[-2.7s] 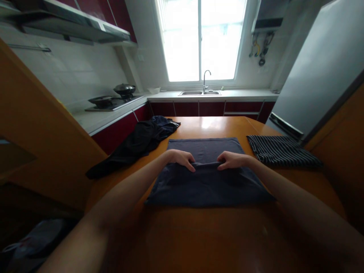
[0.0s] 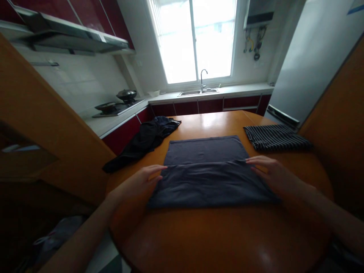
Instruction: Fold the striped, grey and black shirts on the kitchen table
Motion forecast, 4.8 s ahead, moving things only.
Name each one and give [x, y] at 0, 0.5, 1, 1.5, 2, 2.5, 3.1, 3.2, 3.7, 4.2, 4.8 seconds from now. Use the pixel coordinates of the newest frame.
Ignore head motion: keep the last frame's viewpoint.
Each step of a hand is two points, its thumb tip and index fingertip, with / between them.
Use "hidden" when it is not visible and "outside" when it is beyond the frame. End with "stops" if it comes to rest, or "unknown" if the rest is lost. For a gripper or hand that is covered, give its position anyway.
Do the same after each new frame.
left hand: [163, 177]/[169, 168] [176, 162]/[174, 165] [176, 164]/[174, 164] [174, 163]/[174, 164] [193, 168]/[197, 157] [200, 178]/[203, 163] [206, 190]/[211, 169] [208, 192]/[211, 170] [211, 207]/[218, 179] [187, 200]/[193, 181] [205, 177]/[209, 162]
right hand: [252, 168]/[244, 164] [233, 156]/[234, 158] [237, 158]/[239, 161] [238, 156]/[240, 159] [226, 158]/[222, 149] [223, 169]/[227, 157] [219, 178]/[213, 162] [215, 187]/[210, 169] [214, 200]/[211, 171] [231, 195]/[226, 176] [212, 175]/[209, 162]

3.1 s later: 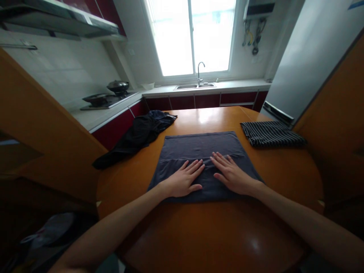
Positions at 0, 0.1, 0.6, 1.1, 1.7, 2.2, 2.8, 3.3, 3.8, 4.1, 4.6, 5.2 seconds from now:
grey shirt: [205, 165] [205, 164] [205, 163] [205, 166] [203, 166] [203, 168] [202, 168] [202, 170] [203, 169] [204, 166] [204, 174] [204, 173]
left hand: [202, 187]/[207, 165] [203, 189]/[207, 166] [207, 203]/[214, 175] [182, 197]/[188, 177] [201, 174]/[205, 158] [180, 146]/[183, 145] [168, 141]/[169, 137] [170, 137]/[168, 136] [169, 138]/[168, 138] [162, 139]/[164, 140] [151, 161]/[155, 159] [145, 178]/[154, 173]
right hand: [214, 175]/[209, 159] [210, 184]/[205, 166] [210, 196]/[207, 167] [226, 191]/[221, 172] [208, 171]/[205, 158] [220, 154]/[220, 149] [225, 137]/[226, 134] [230, 134]/[229, 132] [233, 133]/[231, 131] [237, 134]/[235, 136] [255, 151]/[248, 150] [263, 170]/[252, 167]

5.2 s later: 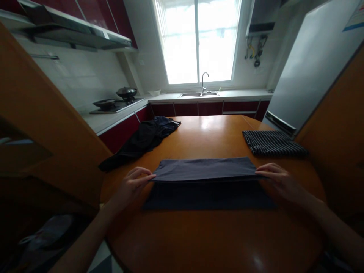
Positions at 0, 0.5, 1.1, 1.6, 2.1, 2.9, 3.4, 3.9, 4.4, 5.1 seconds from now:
left hand: [149, 181]/[158, 178] [149, 187]/[157, 183] [141, 199]/[152, 194] [141, 202]/[151, 199] [142, 206]/[152, 203] [141, 205]/[151, 201] [171, 178]/[176, 165] [206, 184]/[205, 166] [168, 167]/[167, 162] [170, 161]/[167, 159]
right hand: [265, 179]/[254, 175] [267, 185]/[258, 181] [279, 197]/[266, 192] [280, 201]/[267, 196] [280, 204]/[266, 198] [280, 202]/[266, 195] [249, 174]/[237, 161] [209, 181]/[210, 163] [243, 165]/[242, 160] [240, 160]/[241, 157]

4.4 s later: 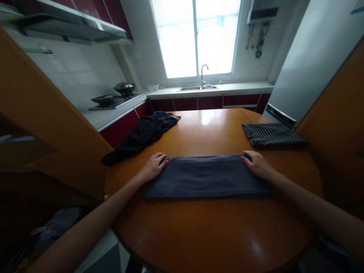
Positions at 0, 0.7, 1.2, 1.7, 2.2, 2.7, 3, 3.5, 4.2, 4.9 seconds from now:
grey shirt: [206, 176] [206, 168] [205, 161] [204, 161] [205, 162] [199, 162] [205, 161] stops
left hand: [168, 160]/[167, 155] [170, 154]/[167, 152] [184, 148]/[184, 141] [205, 157]/[206, 148] [197, 153]/[191, 144] [170, 148]/[164, 144] [200, 160]/[199, 149] [205, 161]/[204, 150] [210, 161]/[208, 150] [211, 160]/[209, 150]
right hand: [241, 156]/[241, 152] [239, 152]/[240, 148] [223, 142]/[223, 135] [209, 152]/[213, 144] [224, 150]/[230, 143] [224, 150]/[230, 143] [212, 155]/[213, 144] [206, 165]/[206, 153] [217, 152]/[216, 144] [235, 144]/[234, 141]

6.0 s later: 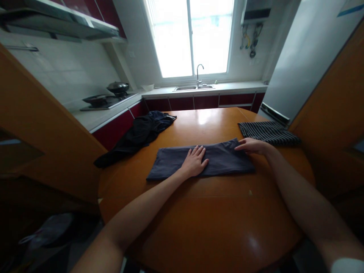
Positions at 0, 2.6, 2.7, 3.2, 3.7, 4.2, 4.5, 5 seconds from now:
grey shirt: [204, 160] [202, 157] [198, 158] [181, 164] [179, 160] [178, 163] stops

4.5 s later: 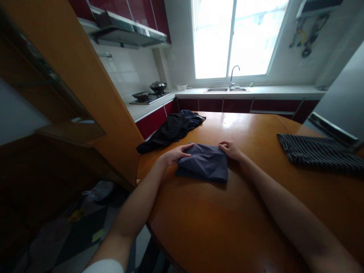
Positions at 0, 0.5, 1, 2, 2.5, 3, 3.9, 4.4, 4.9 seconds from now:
left hand: [193, 156]/[195, 144] [189, 162]/[193, 142] [199, 149]/[204, 142] [187, 158]/[184, 160] [209, 159]/[208, 149] [202, 156]/[204, 148] [220, 171]/[223, 162] [224, 182]/[225, 184] [223, 168]/[226, 165]
right hand: [218, 146]/[218, 146] [217, 147]/[219, 145] [216, 147]/[219, 146] [217, 147]/[220, 145] [217, 147]/[221, 147] [202, 164]/[205, 152] [227, 147]/[225, 149] [228, 149]/[225, 150] [232, 144]/[227, 141]

